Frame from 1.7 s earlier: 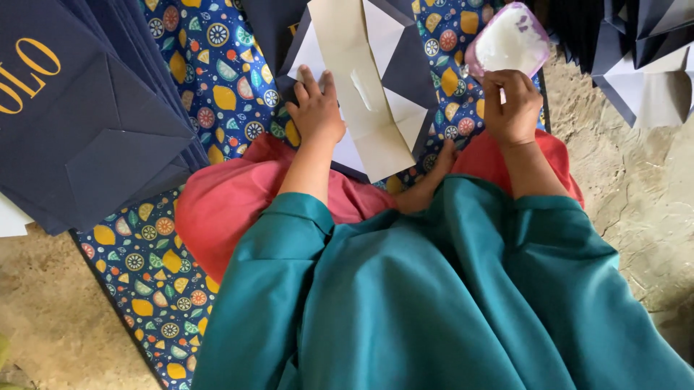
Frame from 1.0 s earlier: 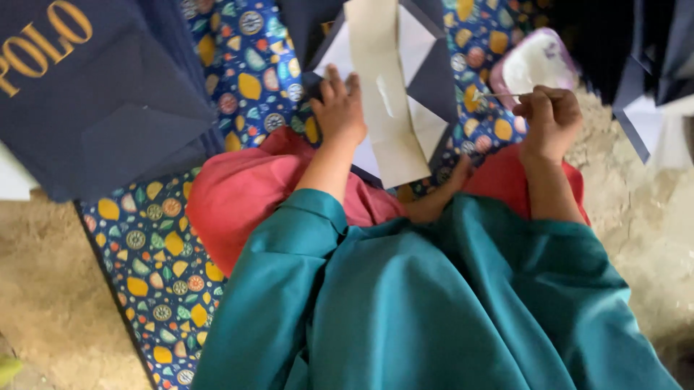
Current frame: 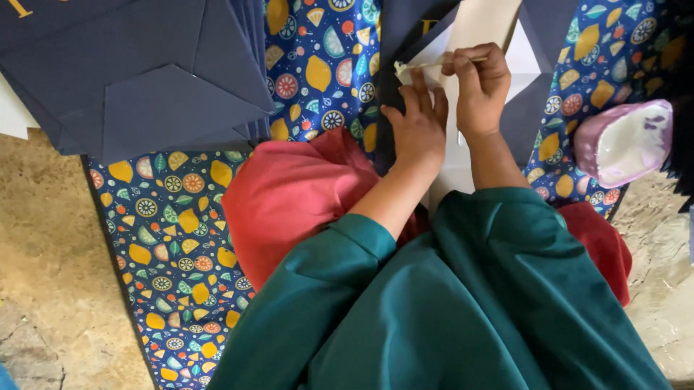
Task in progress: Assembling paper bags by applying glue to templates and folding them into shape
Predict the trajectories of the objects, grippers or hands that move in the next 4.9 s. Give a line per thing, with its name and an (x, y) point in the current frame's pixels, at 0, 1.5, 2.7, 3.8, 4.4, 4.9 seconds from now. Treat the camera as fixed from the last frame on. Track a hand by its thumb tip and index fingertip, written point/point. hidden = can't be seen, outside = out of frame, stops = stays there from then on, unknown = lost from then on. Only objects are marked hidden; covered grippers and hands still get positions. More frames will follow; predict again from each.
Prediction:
thin glue applicator stick: (436, 64) (446, 51) (470, 44) (513, 30) (527, 33) (520, 29)
right hand: (462, 55)/(460, 58) (465, 51)/(458, 53) (489, 49)/(484, 48) (520, 45)/(517, 36) (541, 52)/(533, 43) (536, 41)/(535, 37)

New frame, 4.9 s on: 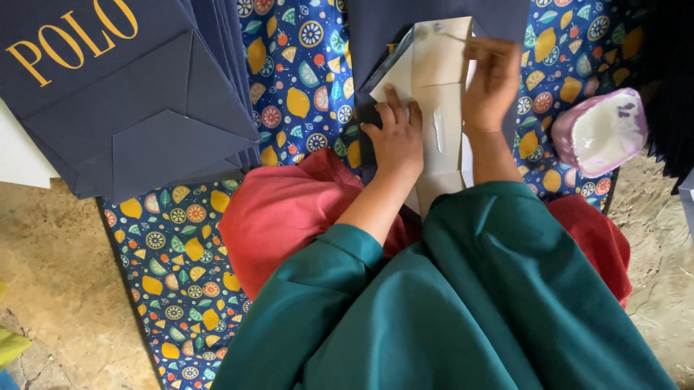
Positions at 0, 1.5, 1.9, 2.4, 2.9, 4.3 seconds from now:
thin glue applicator stick: (464, 40) (524, 84) (518, 65) (487, 35) (492, 48) (497, 40)
left hand: (409, 124)/(410, 101) (406, 136)/(409, 102) (406, 146)/(409, 102) (406, 137)/(410, 103) (405, 141)/(410, 102) (404, 145)/(411, 103)
right hand: (481, 48)/(479, 45) (543, 88)/(541, 85) (533, 64)/(529, 62) (500, 41)/(495, 34) (516, 58)/(513, 54) (517, 48)/(508, 48)

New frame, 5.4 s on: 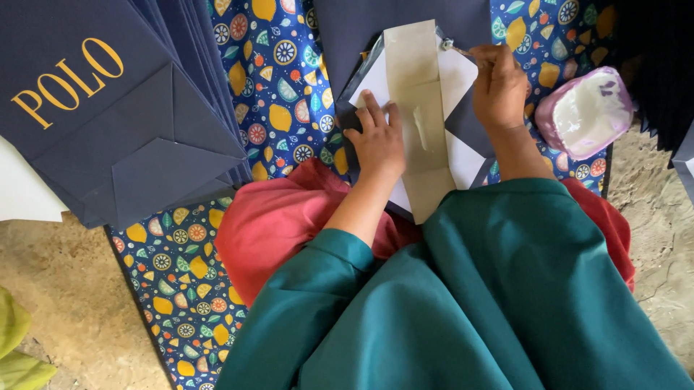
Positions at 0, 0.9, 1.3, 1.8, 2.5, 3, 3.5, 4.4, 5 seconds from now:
thin glue applicator stick: (467, 54) (478, 57) (495, 61) (625, 128) (612, 125) (599, 98) (433, 36) (413, 32) (407, 46)
left hand: (391, 148)/(389, 105) (390, 151)/(389, 107) (390, 140)/(389, 107) (387, 147)/(389, 108) (390, 160)/(389, 110) (388, 149)/(388, 108) (390, 134)/(389, 108) stops
right hand: (488, 58)/(482, 54) (494, 59)/(486, 53) (515, 58)/(513, 57) (655, 138)/(651, 134) (618, 123)/(614, 121) (631, 107)/(623, 107) (441, 39)/(435, 35) (429, 34)/(420, 30) (423, 42)/(415, 40)

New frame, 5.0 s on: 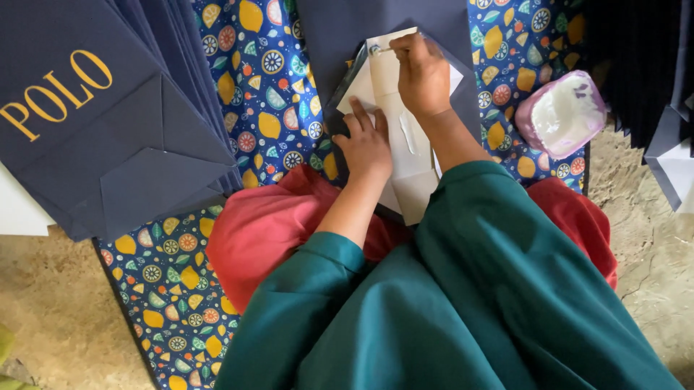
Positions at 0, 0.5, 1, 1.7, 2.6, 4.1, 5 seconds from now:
thin glue applicator stick: (393, 49) (453, 42) (440, 35) (443, 44) (451, 50) (447, 29) (598, 105)
left hand: (377, 137)/(376, 111) (379, 152)/(377, 111) (380, 158)/(377, 110) (379, 155)/(378, 110) (379, 158)/(377, 109) (377, 154)/(377, 111) (377, 152)/(377, 112)
right hand: (407, 45)/(400, 44) (467, 40)/(460, 38) (449, 37)/(440, 31) (462, 50)/(451, 41) (469, 50)/(462, 46) (466, 21)/(459, 21) (636, 107)/(625, 108)

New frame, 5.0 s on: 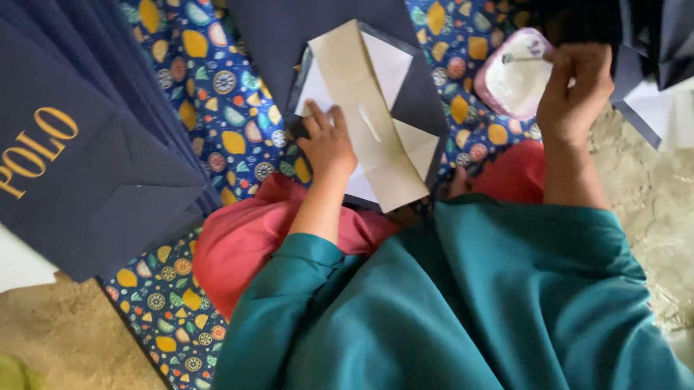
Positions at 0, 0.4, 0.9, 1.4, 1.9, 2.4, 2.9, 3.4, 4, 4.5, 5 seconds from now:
thin glue applicator stick: (534, 58) (534, 77) (527, 77) (523, 75) (522, 74) (537, 64) (465, 47) (420, 28) (415, 34) (416, 41) (417, 44)
left hand: (343, 148)/(334, 109) (353, 157)/(334, 108) (354, 157)/(335, 108) (354, 157)/(335, 108) (355, 157)/(335, 107) (352, 156)/(334, 107) (355, 154)/(335, 105) (353, 156)/(335, 106) (343, 155)/(334, 106) stops
right hand: (568, 53)/(560, 57) (541, 79)/(537, 74) (541, 77)/(536, 74) (536, 75)/(531, 70) (536, 75)/(530, 70) (559, 66)/(553, 63) (476, 47)/(471, 44) (426, 28)/(423, 22) (424, 30)/(418, 28) (426, 36)/(422, 36) (430, 43)/(424, 42)

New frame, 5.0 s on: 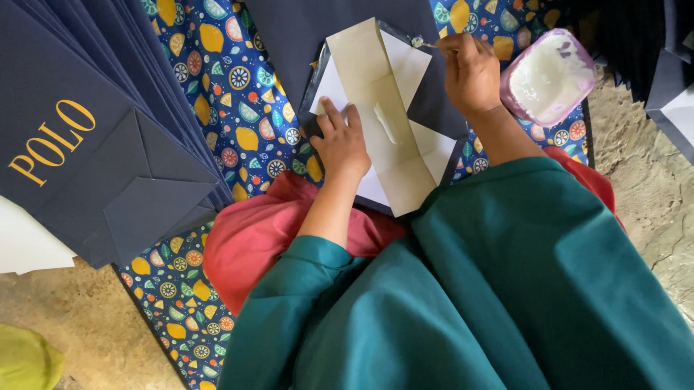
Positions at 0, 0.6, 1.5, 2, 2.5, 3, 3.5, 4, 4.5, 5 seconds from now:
thin glue applicator stick: (438, 46) (442, 47) (455, 45) (418, 32) (452, 43) (562, 82) (575, 111) (556, 118) (537, 126) (470, 151)
left hand: (357, 158)/(348, 107) (357, 157)/(349, 107) (356, 156)/(348, 107) (356, 155)/(349, 108) (355, 156)/(347, 107) (355, 153)/(347, 109) (363, 163)/(352, 117) (392, 181)/(381, 153) (387, 166)/(376, 136) (384, 165)/(377, 137)
right hand: (452, 45)/(445, 43) (455, 43)/(449, 41) (467, 35)/(458, 38) (433, 24)/(425, 24) (460, 34)/(454, 35) (589, 84)/(584, 80) (592, 112)/(587, 112) (565, 100)/(568, 109) (540, 129)/(551, 109) (489, 145)/(483, 143)

